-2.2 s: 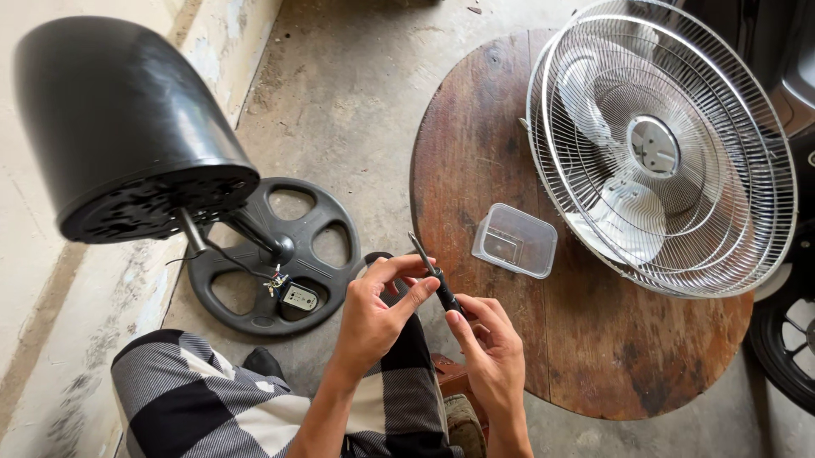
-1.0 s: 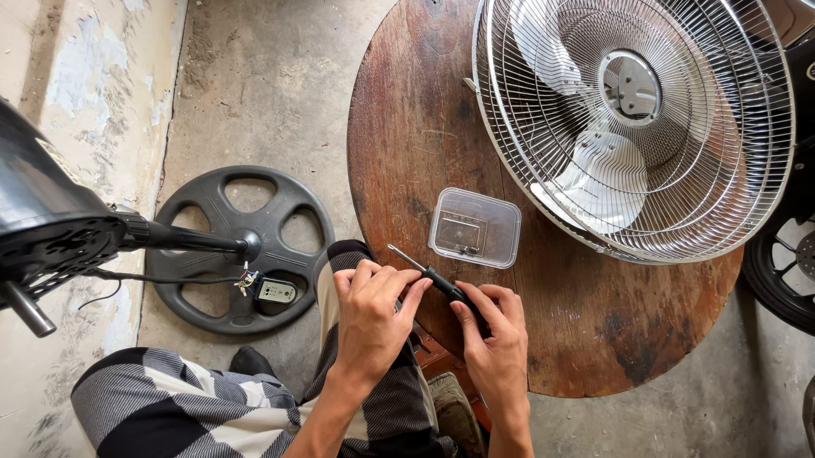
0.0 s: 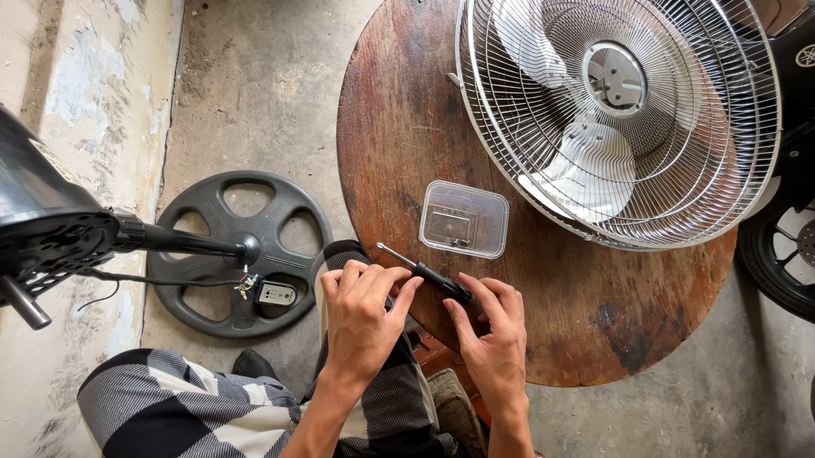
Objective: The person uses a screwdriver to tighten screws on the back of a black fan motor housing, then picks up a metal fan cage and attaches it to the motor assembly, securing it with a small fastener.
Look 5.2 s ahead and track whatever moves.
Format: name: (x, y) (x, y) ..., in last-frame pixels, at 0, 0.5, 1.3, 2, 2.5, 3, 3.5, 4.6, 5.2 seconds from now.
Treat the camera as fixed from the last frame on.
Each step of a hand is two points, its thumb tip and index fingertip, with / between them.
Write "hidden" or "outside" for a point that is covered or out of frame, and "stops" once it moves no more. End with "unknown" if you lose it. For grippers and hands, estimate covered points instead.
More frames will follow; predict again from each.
black-handled screwdriver: (427, 274) (429, 304) stops
rear wire fan grille with center hole: (614, 78) (614, 78) (614, 78) (614, 78) (628, 109) (637, 98) (653, 15) outside outside
left hand: (420, 284)/(409, 277) (442, 298)/(430, 285) (511, 218)/(499, 184) (454, 150)/(444, 102) (447, 114)/(413, 58) (443, 105)/(423, 74) (365, 93)/(340, 44) outside outside
right hand: (449, 303)/(463, 276) (484, 312)/(502, 281) (625, 289)/(650, 270) (632, 261)/(671, 253) (639, 254)/(654, 243) (651, 252)/(656, 234) (654, 233)/(671, 210) (499, 181)/(498, 143) (405, 169)/(403, 156)

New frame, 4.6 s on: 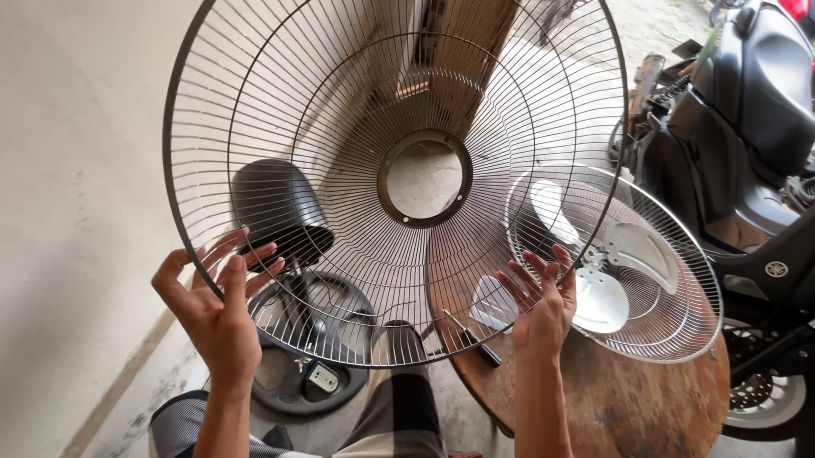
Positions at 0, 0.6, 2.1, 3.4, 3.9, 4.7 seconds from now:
rear wire fan grille with center hole: (424, 179) (344, 218) (317, 248) (320, 247) (318, 249) (301, 251)
left hand: (236, 258)/(197, 244) (120, 296)/(140, 288) (139, 300)/(159, 294) (169, 301)/(181, 294) (166, 297)/(170, 294) (199, 292)/(150, 274)
right hand: (556, 264)/(557, 246) (509, 244)/(505, 239) (475, 220)/(468, 220) (464, 225)/(455, 225) (463, 223)/(459, 219) (426, 238)/(455, 204)

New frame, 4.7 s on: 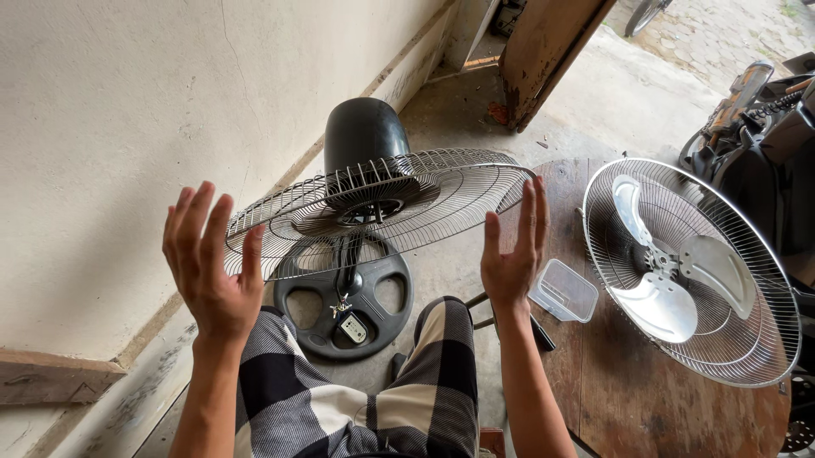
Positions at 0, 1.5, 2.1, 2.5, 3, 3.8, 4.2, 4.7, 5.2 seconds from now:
left hand: (265, 228)/(227, 201) (449, 300)/(461, 273) (517, 325)/(531, 294) (535, 322)/(544, 296) (547, 308)/(545, 290) (543, 300)/(550, 289) (544, 300)/(550, 289) (547, 303)/(548, 287) (555, 314)/(562, 292)
right hand: (489, 214)/(527, 183) (475, 309)/(493, 272) (564, 337)/(580, 310) (596, 321)/(598, 304) (573, 322)/(565, 297) (563, 327)/(547, 305) (562, 326)/(545, 302) (566, 321)/(547, 294) (570, 312)/(567, 299)

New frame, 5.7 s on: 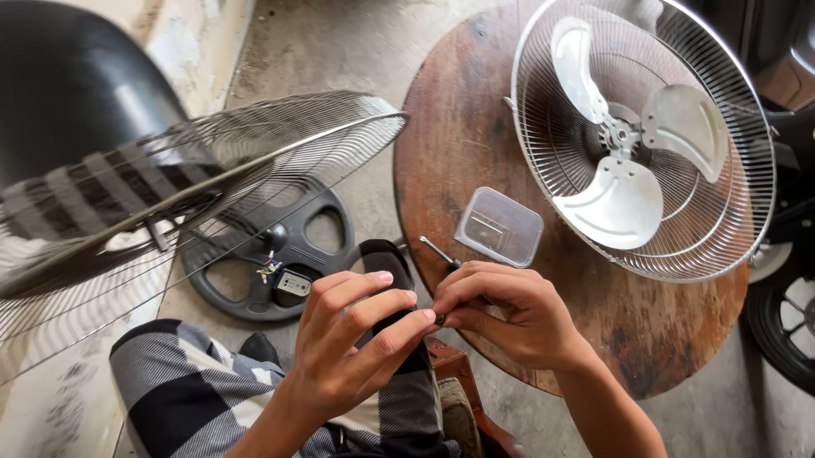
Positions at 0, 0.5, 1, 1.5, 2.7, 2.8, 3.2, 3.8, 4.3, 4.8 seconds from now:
rear wire fan grille with center hole: (146, 216) (146, 216) (146, 216) (146, 216) (146, 216) (146, 216) (146, 216) (264, 182) stops
small metal screw: (439, 319) (347, 373) (314, 384) (310, 388) (284, 344) (284, 338) (298, 262) hidden hidden (224, 192)
left hand: (429, 325)/(426, 315) (344, 381)/(315, 369) (310, 392)/(292, 375) (306, 401)/(287, 385) (270, 361)/(254, 348) (271, 355)/(255, 341) (261, 288)/(229, 274) (199, 222)/(200, 197) (197, 207)/(198, 180) (178, 204)/(135, 175)
right hand: (448, 321)/(445, 309) (367, 370)/(357, 359) (328, 382)/(317, 371) (325, 383)/(314, 372) (307, 345)/(299, 328) (304, 341)/(298, 322) (307, 274)/(305, 251) (261, 208)/(259, 189) (249, 196)/(249, 182) (232, 199)/(226, 189)

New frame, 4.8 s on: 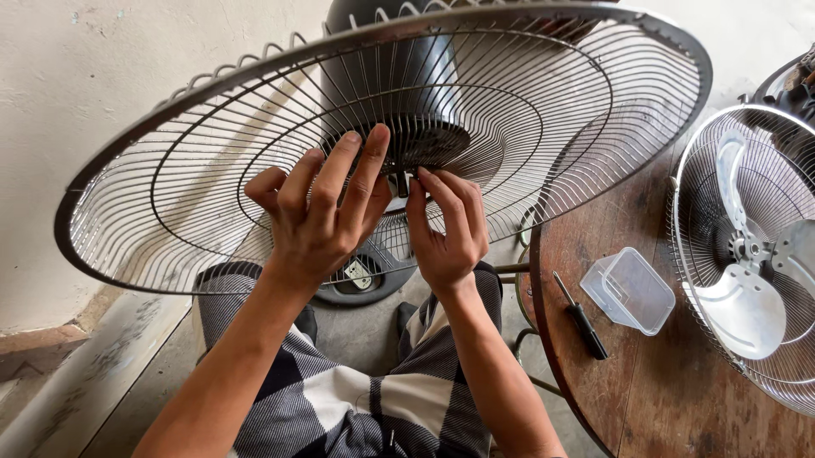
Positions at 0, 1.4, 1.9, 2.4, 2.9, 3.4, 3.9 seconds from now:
rear wire fan grille with center hole: (395, 172) (384, 153) (382, 141) (377, 133) (386, 123) (384, 122) (379, 118)
small metal screw: (418, 173) (414, 154) (411, 141) (412, 142) hidden hidden hidden
left hand: (376, 170)/(382, 136) (366, 145)/(374, 106) (370, 137)/(365, 94) (365, 145)/(378, 97) (382, 152)/(383, 98) (379, 143)/(410, 112) (400, 142)/(409, 95)
right hand: (417, 181)/(426, 171) (423, 156)/(443, 159) (421, 141)/(440, 143) (422, 137)/(443, 141) (430, 137)/(446, 130) (427, 140)/(440, 133) (426, 137)/(435, 131)

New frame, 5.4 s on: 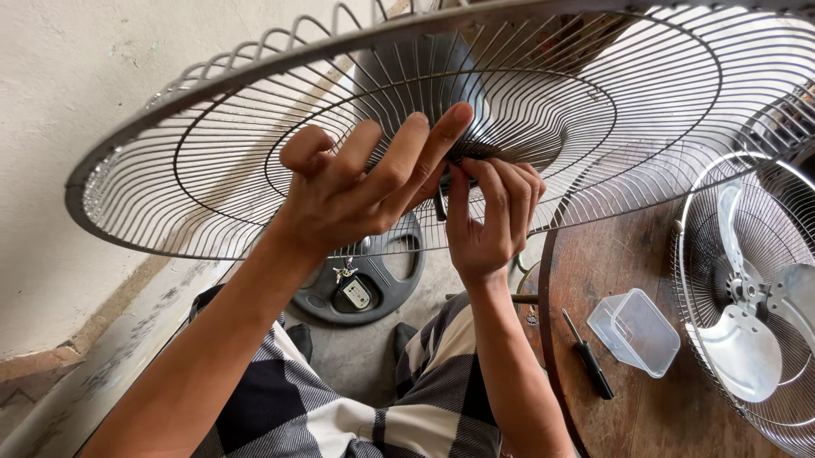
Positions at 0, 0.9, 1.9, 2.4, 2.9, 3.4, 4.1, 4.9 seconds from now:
left hand: (436, 165)/(455, 123) (426, 191)/(443, 138) (438, 167)/(469, 140) (414, 178)/(460, 150) (419, 178)/(459, 151) (430, 178)/(465, 147) (441, 178)/(463, 149) (423, 176)/(462, 150)

